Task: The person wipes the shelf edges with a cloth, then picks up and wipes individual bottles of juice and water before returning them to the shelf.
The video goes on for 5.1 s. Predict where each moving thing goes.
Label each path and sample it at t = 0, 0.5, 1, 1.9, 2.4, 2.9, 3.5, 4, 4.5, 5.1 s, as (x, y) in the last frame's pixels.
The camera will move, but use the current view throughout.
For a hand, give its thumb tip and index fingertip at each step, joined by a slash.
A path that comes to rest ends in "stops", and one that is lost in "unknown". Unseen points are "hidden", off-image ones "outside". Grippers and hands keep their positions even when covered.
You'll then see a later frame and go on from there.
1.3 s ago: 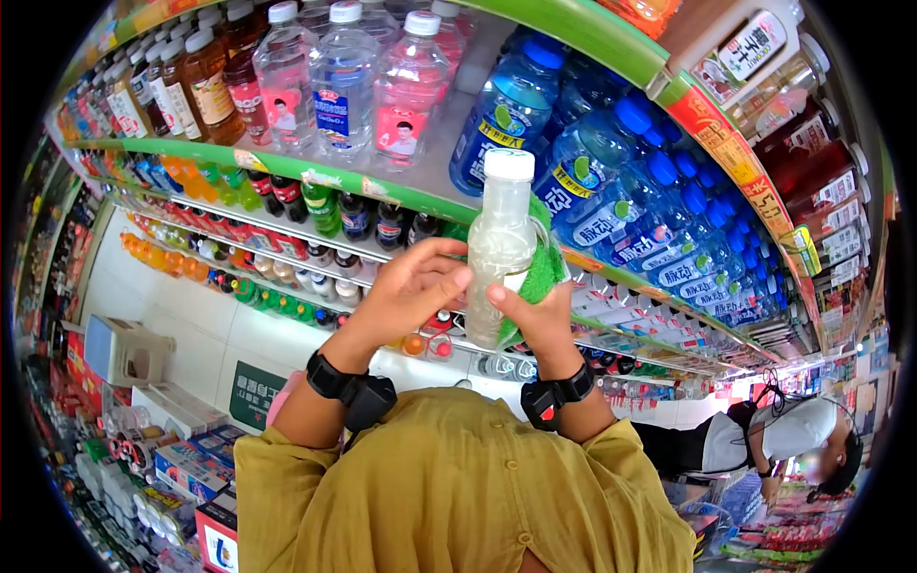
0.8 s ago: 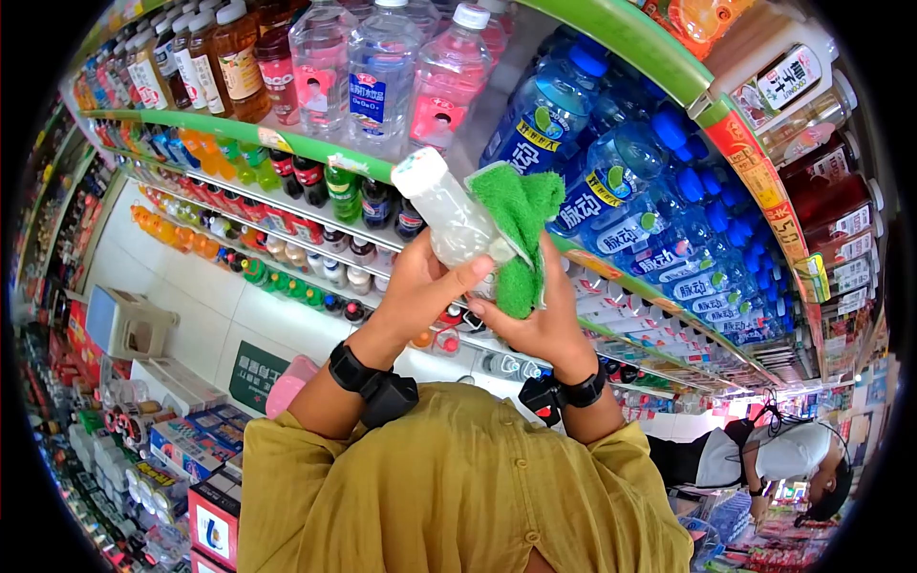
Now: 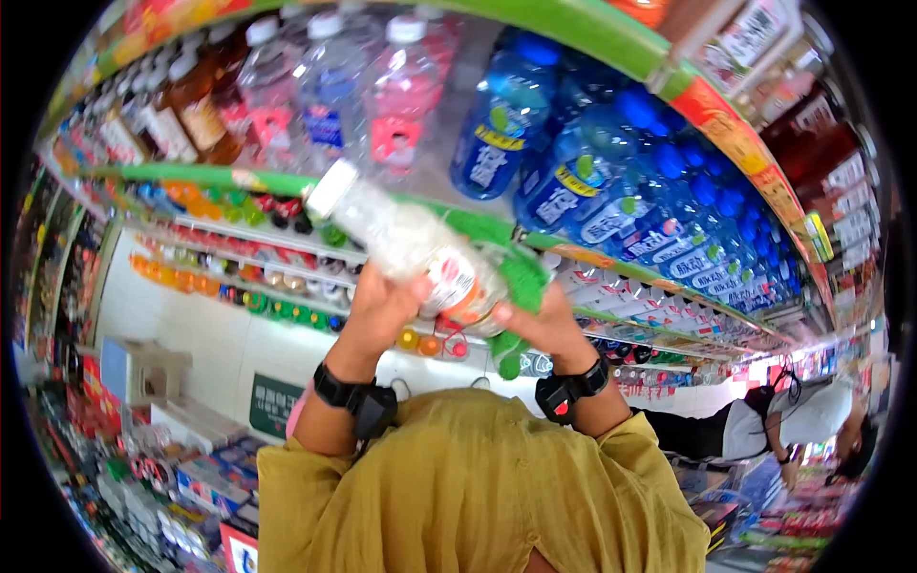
cloudy white drink bottle with white cap and orange-white label: (413, 251) (438, 256) (517, 249) (859, 154) (832, 131) (812, 114) (809, 115) (808, 116) (782, 149) (782, 149)
green cleaning cloth: (516, 286) (533, 283) (599, 286) (701, 315) (711, 330) (716, 329) (718, 327) (714, 327) (730, 311) (776, 253)
left hand: (423, 279)/(418, 217) (479, 301)/(444, 215) (571, 325)/(553, 244) unknown
right hand: (492, 311)/(491, 244) (519, 324)/(514, 245) (589, 336)/(582, 252) (703, 354)/(697, 290) (715, 369)/(702, 309) (721, 362)/(709, 306) (722, 358)/(711, 307) (719, 356)/(707, 305) (738, 334)/(729, 288) (762, 254)/(790, 248)

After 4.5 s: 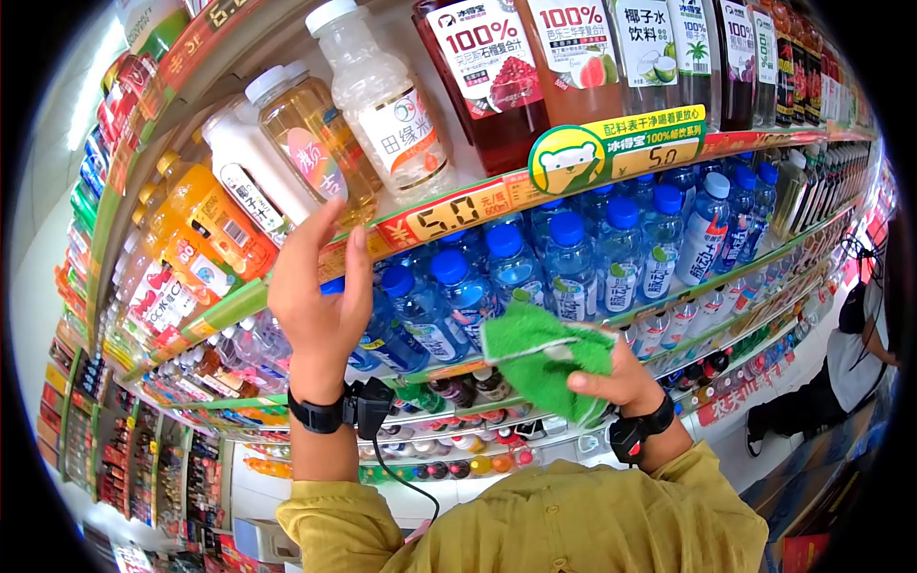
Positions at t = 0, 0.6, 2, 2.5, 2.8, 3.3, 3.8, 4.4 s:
green cleaning cloth: (547, 361) (523, 262) (625, 368) (648, 346) (651, 337) (683, 339) (679, 341) (665, 351)
left hand: (354, 234)/(333, 204) (285, 291)/(268, 266) (360, 386)/(353, 376) (521, 312)/(511, 280) (589, 249)/(552, 196) (601, 254)/(559, 201) (603, 264)/(562, 213) (586, 308)/(576, 263)
right hand: (567, 384)/(549, 329) (501, 285)/(546, 227) (617, 370)/(626, 340) (652, 342)/(651, 318) (656, 334)/(653, 311) (690, 336)/(686, 316) (688, 335)/(684, 317) (674, 344)/(670, 329)

